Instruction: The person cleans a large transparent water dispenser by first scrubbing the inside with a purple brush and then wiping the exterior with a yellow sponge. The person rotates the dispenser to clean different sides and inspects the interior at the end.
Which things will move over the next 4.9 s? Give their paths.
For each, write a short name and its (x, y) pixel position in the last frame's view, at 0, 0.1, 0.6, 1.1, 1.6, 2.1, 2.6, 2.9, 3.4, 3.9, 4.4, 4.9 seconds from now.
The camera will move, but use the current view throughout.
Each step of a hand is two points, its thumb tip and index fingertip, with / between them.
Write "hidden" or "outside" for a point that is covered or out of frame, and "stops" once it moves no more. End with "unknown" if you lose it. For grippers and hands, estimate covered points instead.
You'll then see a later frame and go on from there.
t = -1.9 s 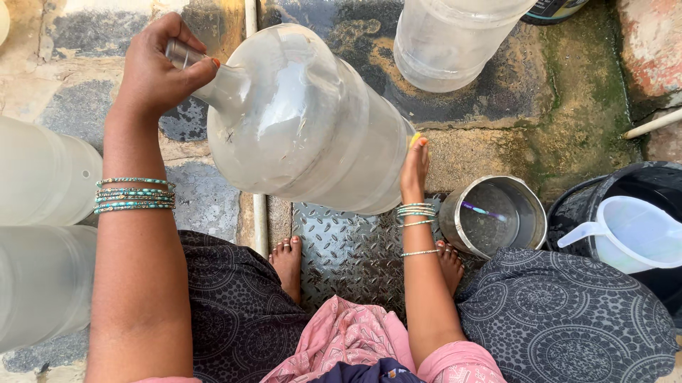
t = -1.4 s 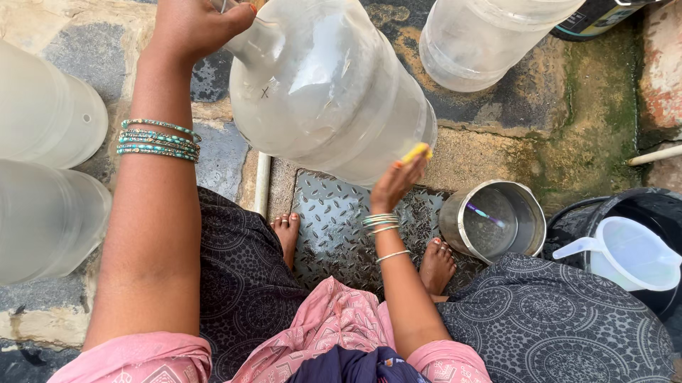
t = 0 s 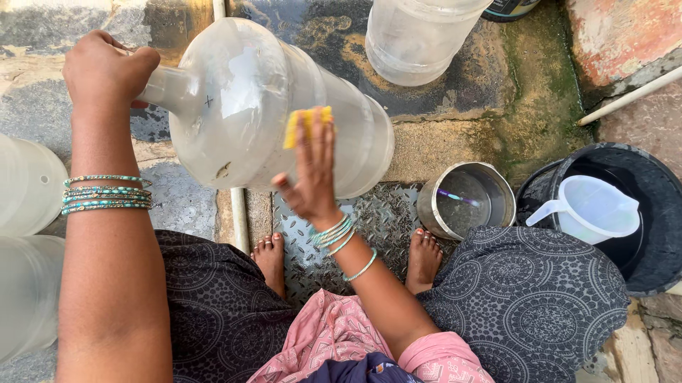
large transparent water jug: (275, 112) (273, 110) (273, 115) (267, 108) (273, 111) (271, 107) (270, 106) (268, 110) (282, 159) (266, 157) (275, 145) (277, 148)
yellow sponge: (307, 126) (272, 135) (330, 123) (379, 131) (377, 131) (292, 152) (297, 120) (376, 144) (388, 138) (360, 134) (359, 111) (363, 149)
left hand: (144, 56)/(119, 51) (141, 55)/(117, 53) (162, 65)/(118, 43) (155, 55)/(123, 50) (162, 60)/(131, 50) (159, 46)/(135, 37) (157, 49)/(136, 33) (154, 56)/(130, 42) (144, 93)/(140, 109) (334, 136)/(327, 115) (338, 124)/(334, 106) (335, 121)/(331, 108)
right hand: (281, 179)/(306, 122) (256, 199)/(273, 130) (306, 160)/(329, 116) (370, 137)/(383, 123) (367, 141)/(380, 123) (268, 199)/(289, 149) (281, 174)/(296, 116) (362, 150)/(384, 136) (368, 140)/(377, 136) (345, 149)/(364, 128) (394, 120)/(363, 109) (390, 147)/(358, 152)

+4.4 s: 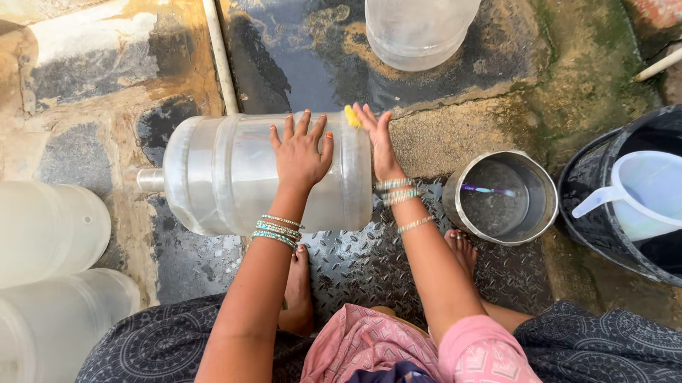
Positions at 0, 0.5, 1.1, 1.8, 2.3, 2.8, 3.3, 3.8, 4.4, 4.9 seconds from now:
large transparent water jug: (266, 173) (269, 176) (273, 172) (268, 178) (266, 185) (289, 202) (315, 176) (311, 179) (327, 174) (317, 169)
yellow sponge: (352, 116) (367, 154) (371, 172) (356, 125) (357, 194) (344, 168) (347, 110) (377, 93) (400, 129) (426, 134)
left hand: (328, 137)/(322, 118) (325, 135)/(321, 119) (327, 136)/(321, 120) (325, 135)/(319, 121) (327, 140)/(321, 123) (263, 150)/(244, 137) (250, 168)/(236, 156) (240, 169)/(234, 157) (246, 164)/(243, 150) (225, 170)/(223, 158)
right hand: (391, 120)/(358, 111) (394, 148)/(364, 155) (400, 166)/(368, 166) (388, 110)/(356, 119) (338, 226)/(341, 190) (334, 197)/(336, 160) (324, 122)/(338, 97) (348, 101)/(367, 78) (368, 145)/(396, 114) (393, 153)/(434, 124)

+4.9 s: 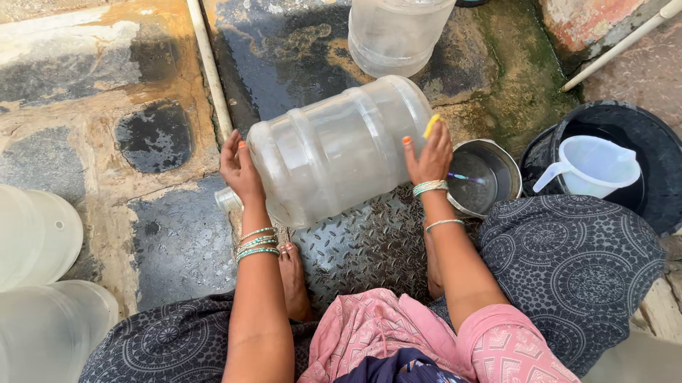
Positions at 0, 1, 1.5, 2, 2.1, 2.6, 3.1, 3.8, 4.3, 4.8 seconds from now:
large transparent water jug: (336, 151) (326, 148) (335, 142) (335, 142) (336, 137) (328, 135) (328, 143) (333, 141) (333, 138) (325, 128)
yellow sponge: (433, 126) (401, 99) (299, 161) (292, 186) (322, 169) (423, 112) (272, 139) (308, 148) (285, 182) (426, 121)
left hand: (247, 147)/(242, 137) (259, 138)/(237, 128) (261, 133)/(242, 123) (260, 130)/(243, 122) (257, 128)/(240, 121) (255, 155)/(231, 149) (254, 150)/(231, 142) (259, 140)/(237, 133) (260, 136)/(238, 130) (242, 159)/(229, 149)
right hand: (405, 140)/(438, 119) (374, 116)/(396, 91) (292, 202)/(294, 160) (284, 232)/(282, 190) (310, 209)/(318, 170) (401, 113)/(414, 122) (256, 175)/(256, 141) (300, 183)/(297, 150) (275, 222)/(275, 185) (411, 118)/(416, 124)

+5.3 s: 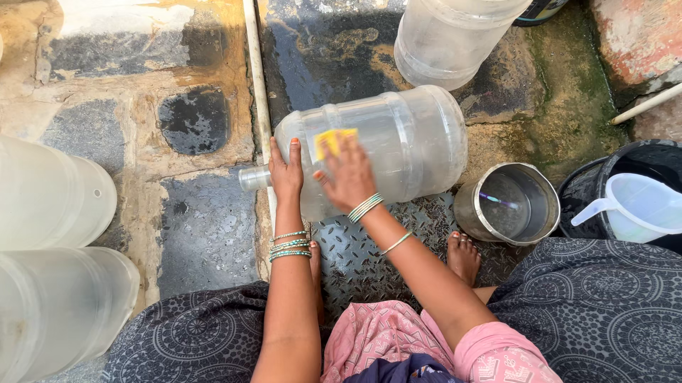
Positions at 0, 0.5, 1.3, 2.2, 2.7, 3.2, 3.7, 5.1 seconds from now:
large transparent water jug: (368, 151) (365, 152) (363, 139) (362, 153) (365, 151) (368, 148) (365, 147) (348, 152)
yellow sponge: (335, 143) (449, 126) (464, 138) (427, 102) (333, 168) (337, 174) (471, 147) (442, 126)
left hand: (296, 142)/(271, 139) (298, 136)/(273, 136) (278, 169)/(270, 156) (285, 149)/(268, 137) (285, 146)/(269, 134) (288, 145)/(274, 135) (281, 174)/(271, 162) (415, 144)/(400, 119)
right hand: (317, 173)/(326, 139) (428, 131)/(453, 116) (450, 132)/(451, 148) (408, 110)/(434, 98) (319, 206)/(323, 167) (317, 216)/(327, 174) (451, 149)/(454, 153) (438, 124)/(446, 120)

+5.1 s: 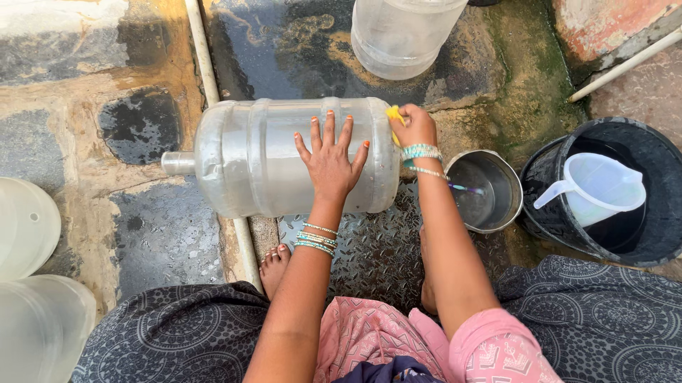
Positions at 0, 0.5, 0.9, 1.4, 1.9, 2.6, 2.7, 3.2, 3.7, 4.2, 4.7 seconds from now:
large transparent water jug: (296, 157) (293, 161) (288, 164) (313, 164) stops
yellow sponge: (395, 120) (394, 108) (375, 105) (280, 140) (267, 163) (281, 183) (346, 149) (307, 151) (265, 154) (279, 132) (413, 134)
left hand: (365, 144)/(348, 118) (362, 142)/(346, 117) (231, 147)/(187, 136) (225, 154)/(214, 141) (230, 150)/(218, 139) (230, 145)/(220, 134) (227, 144)/(218, 135) (232, 154)/(207, 142) (231, 150)/(209, 140) (237, 148)/(216, 137) (236, 148)/(215, 138)
right hand: (391, 119)/(399, 114) (386, 108)/(392, 106) (346, 132)/(374, 103) (254, 192)/(266, 147) (242, 220)/(254, 171) (261, 239)/(265, 193) (313, 197)/(334, 158) (409, 121)/(410, 127) (246, 199)/(250, 162) (255, 178)/(264, 143) (373, 153)/(402, 134)

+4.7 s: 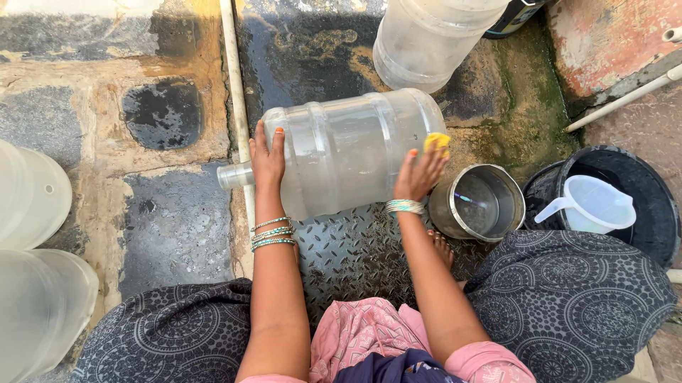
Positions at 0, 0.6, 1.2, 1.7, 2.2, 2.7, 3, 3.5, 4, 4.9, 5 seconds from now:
large transparent water jug: (350, 152) (348, 135) (352, 148) (352, 149) (348, 145) (348, 152) (352, 130) (387, 122) (506, 109) (355, 103) (341, 55)
yellow sponge: (436, 143) (447, 141) (318, 138) (378, 144) (424, 183) (410, 231) stops
left hand: (281, 131)/(260, 120) (272, 162)/(250, 144) (294, 151)/(256, 160) (293, 145)/(261, 159) (285, 144)/(245, 156) (241, 162)/(250, 165) (220, 133)/(203, 124) (150, 58)/(120, 13) unknown
right hand: (410, 150)/(436, 136) (434, 139)/(448, 131) (307, 178)/(319, 141) (351, 177)/(377, 145) (409, 193)/(430, 181) (451, 110)/(454, 114) (504, 112)/(460, 119) (567, 107)/(523, 109) outside (515, 66)/(500, 76) outside/(637, 16)

